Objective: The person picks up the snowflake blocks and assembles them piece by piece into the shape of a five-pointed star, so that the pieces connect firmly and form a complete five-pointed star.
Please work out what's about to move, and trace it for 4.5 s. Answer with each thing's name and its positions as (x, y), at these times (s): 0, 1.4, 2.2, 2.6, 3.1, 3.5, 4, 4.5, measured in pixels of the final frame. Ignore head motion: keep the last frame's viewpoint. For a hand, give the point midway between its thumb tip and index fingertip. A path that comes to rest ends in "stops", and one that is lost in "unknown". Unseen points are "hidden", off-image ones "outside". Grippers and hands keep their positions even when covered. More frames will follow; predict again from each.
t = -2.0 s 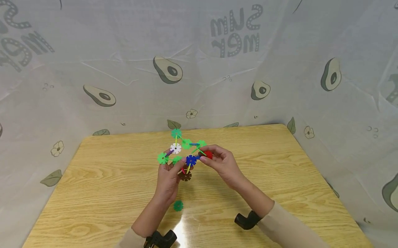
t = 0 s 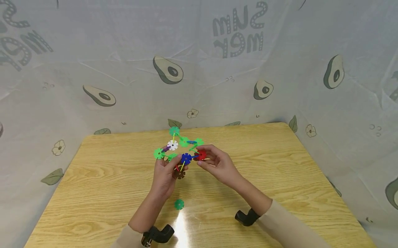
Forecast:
right hand: (201, 156) (201, 157) (199, 160) (201, 160) (200, 160) (198, 161) (196, 163) (194, 162)

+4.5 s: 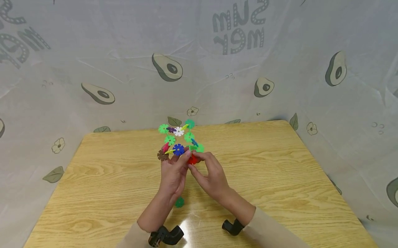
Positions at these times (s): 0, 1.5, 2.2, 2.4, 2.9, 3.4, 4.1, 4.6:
multicolored snowflake block star assembly: (180, 142) (176, 143) (177, 144) (179, 145) (186, 148) (189, 149) stops
dark green snowflake block: (180, 203) (178, 205) (205, 167) (211, 152) (203, 152) (199, 156) (199, 158) (198, 159)
left hand: (186, 148) (181, 148) (182, 149) (184, 151) (191, 155) (194, 155) (191, 155) (191, 156)
right hand: (195, 160) (181, 203) (208, 165) (215, 150) (207, 150) (203, 155) (203, 158) (202, 160)

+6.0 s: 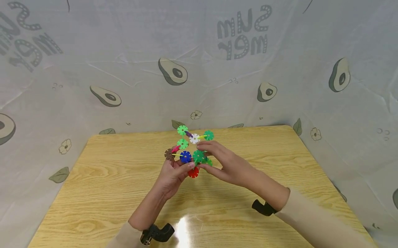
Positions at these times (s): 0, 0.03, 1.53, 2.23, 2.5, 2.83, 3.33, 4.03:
left hand: (194, 156) (194, 156) (193, 153) (192, 149) (194, 150) (195, 152) (200, 157) (201, 160)
right hand: (203, 158) (204, 157) (210, 154) (212, 155) (213, 156) (214, 157) (215, 160) (214, 163)

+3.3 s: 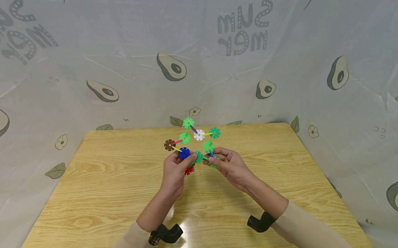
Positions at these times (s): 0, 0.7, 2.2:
multicolored snowflake block star assembly: (195, 146) (196, 148) (199, 154)
dark green snowflake block: (198, 157) (198, 159) (201, 166)
right hand: (214, 157) (212, 159) (223, 146)

